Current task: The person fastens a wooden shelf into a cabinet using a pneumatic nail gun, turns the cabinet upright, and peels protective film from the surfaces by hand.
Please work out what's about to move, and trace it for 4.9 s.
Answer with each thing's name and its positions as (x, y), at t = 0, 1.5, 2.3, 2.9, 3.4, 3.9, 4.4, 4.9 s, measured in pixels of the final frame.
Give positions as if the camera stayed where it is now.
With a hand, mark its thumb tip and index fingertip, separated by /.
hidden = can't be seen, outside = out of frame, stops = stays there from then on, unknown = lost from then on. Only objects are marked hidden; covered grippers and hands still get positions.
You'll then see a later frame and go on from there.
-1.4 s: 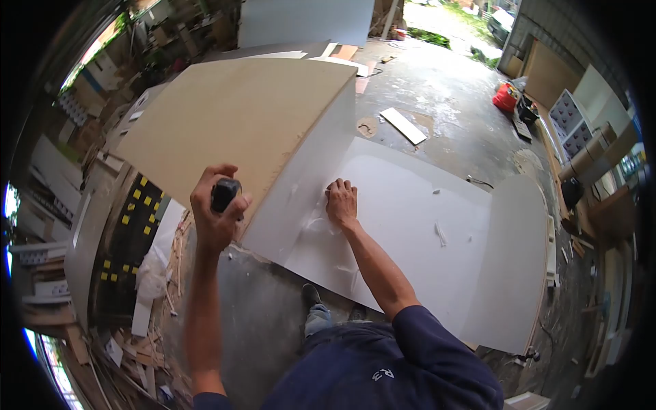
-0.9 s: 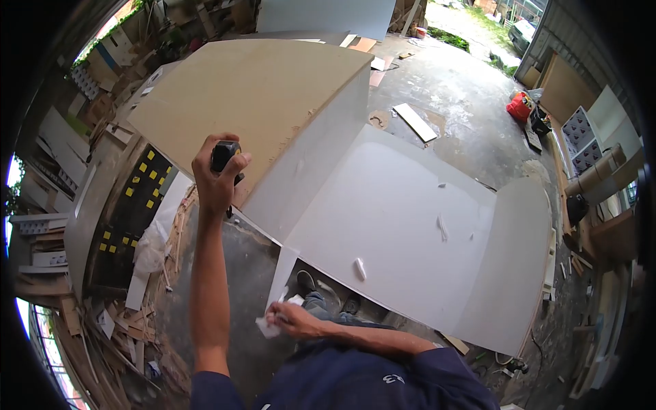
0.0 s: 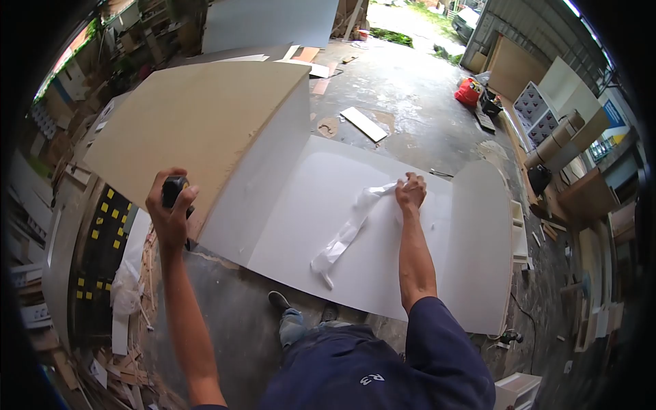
black and yellow tape measure: (175, 191) (174, 195) (153, 208) (179, 180) (179, 183) (176, 186) stops
long strip of protective film: (347, 232) (312, 249) (297, 276) hidden hidden hidden hidden hidden
left hand: (192, 188)/(186, 176) (186, 195)/(185, 184) (158, 201)/(167, 189) (197, 178)/(189, 175) (193, 181)/(189, 172) (192, 181)/(186, 172) (189, 184)/(186, 175) (188, 184)/(185, 175)
right hand: (400, 179)/(407, 175) (356, 294)/(354, 288) (306, 288)/(306, 286) (244, 256)/(244, 250) (247, 249)/(248, 248) (362, 180)/(361, 183) (261, 223)/(266, 216) (261, 308)/(264, 303)

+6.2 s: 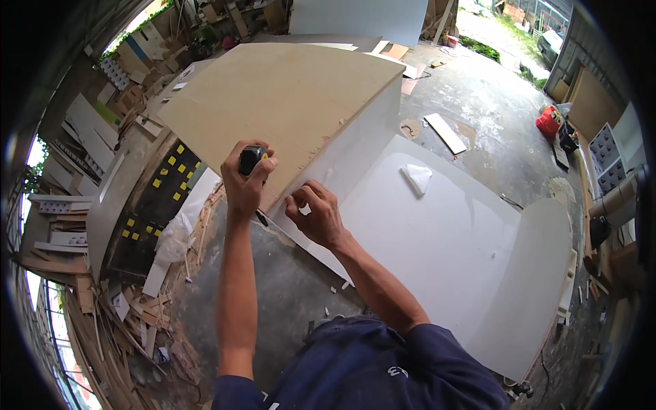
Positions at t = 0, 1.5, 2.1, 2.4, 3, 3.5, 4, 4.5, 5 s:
twisted scrap of protective film: hidden hidden hidden hidden hidden hidden (428, 137) (416, 153) (402, 170)
right hand: (290, 200)/(296, 200) (301, 187)/(312, 181) (335, 158)/(340, 155) (318, 170)/(324, 160) (328, 159)/(338, 152) (345, 148)/(347, 150) (428, 131)/(431, 128) (358, 122)/(362, 121) (360, 118)/(360, 117)

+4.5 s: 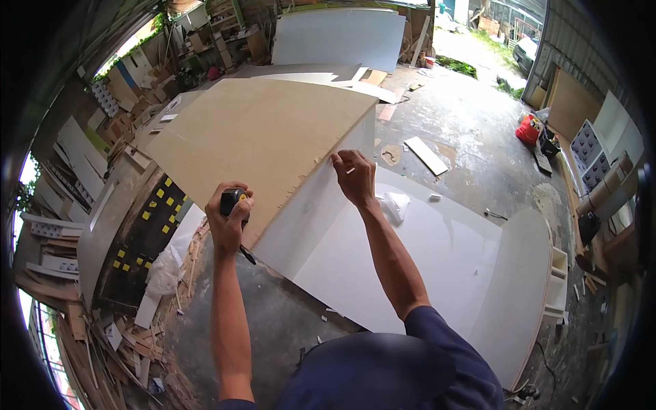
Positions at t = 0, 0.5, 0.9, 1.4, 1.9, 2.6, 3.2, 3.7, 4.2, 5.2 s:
twisted scrap of protective film: (389, 184) (376, 203) stops
right hand: (334, 157)/(337, 156) (335, 154)/(335, 153) (339, 152)/(339, 150) (353, 148)/(353, 152) (429, 164)/(428, 169) (360, 163)/(362, 156) (352, 179)/(355, 175) (360, 162)/(361, 159) (335, 222)/(339, 218) (333, 183)/(337, 177)

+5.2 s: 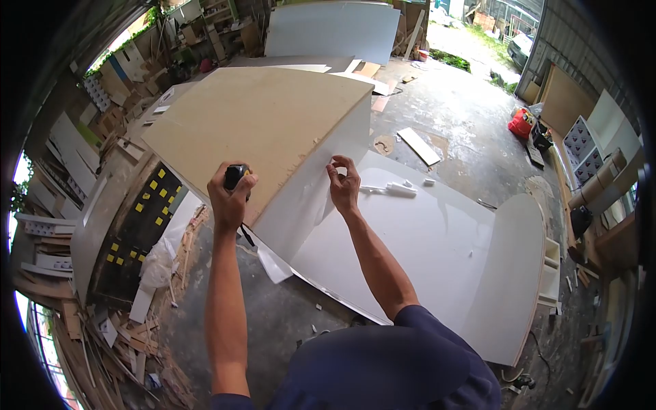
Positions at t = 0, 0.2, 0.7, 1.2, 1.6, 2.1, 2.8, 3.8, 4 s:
right hand: (331, 166)/(335, 159) (328, 165)/(332, 159) (321, 179)/(322, 177) (321, 177)/(324, 173) (285, 272)/(283, 269) (315, 181)/(316, 180) (306, 193)/(311, 187) (281, 221)/(286, 213) (276, 243)/(275, 239)

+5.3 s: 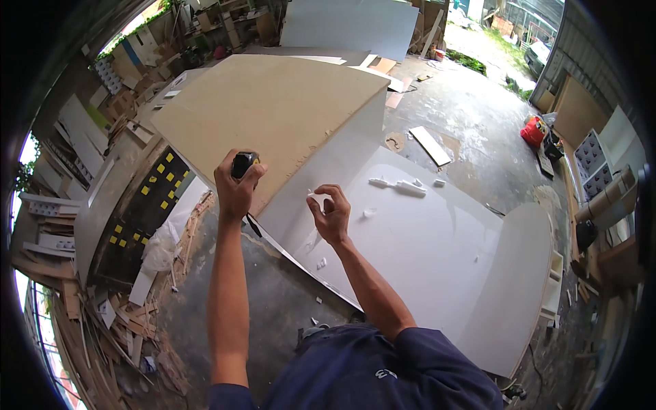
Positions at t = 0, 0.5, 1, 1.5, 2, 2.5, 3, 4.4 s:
right hand: (309, 199)/(314, 194) (312, 193)/(313, 190) (288, 312)/(285, 306) (313, 199)/(313, 195) (286, 322)/(282, 316) (325, 198)/(331, 191) (322, 195)/(326, 190) (323, 242)/(329, 242)

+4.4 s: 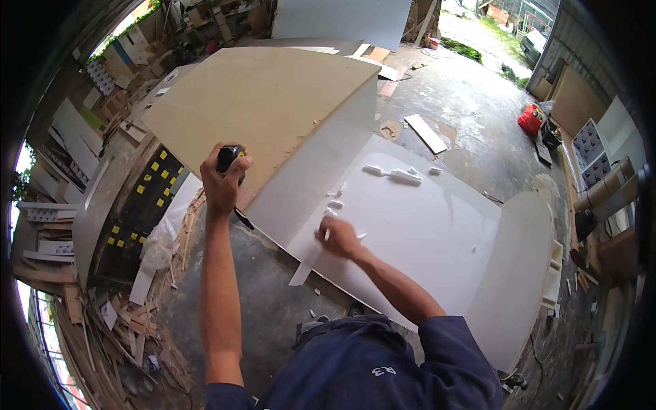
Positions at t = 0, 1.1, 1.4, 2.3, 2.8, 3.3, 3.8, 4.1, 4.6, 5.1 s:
wide curled piece of protective film: (405, 176) (405, 176) (405, 176) (405, 176) (405, 176) (365, 250) (300, 349) (300, 318) hidden hidden
twisted scrap of protective film: (374, 170) (374, 170) (374, 170) (374, 170) (374, 170) (361, 164) hidden hidden hidden hidden
right hand: (317, 234)/(322, 234) (340, 174)/(345, 167) (344, 165)/(347, 160) (321, 237)/(324, 231) (359, 212)/(366, 213) (373, 177)/(379, 162) (284, 330)/(284, 325) (396, 191)/(399, 185) (435, 195)/(443, 191) (438, 195)/(445, 190)

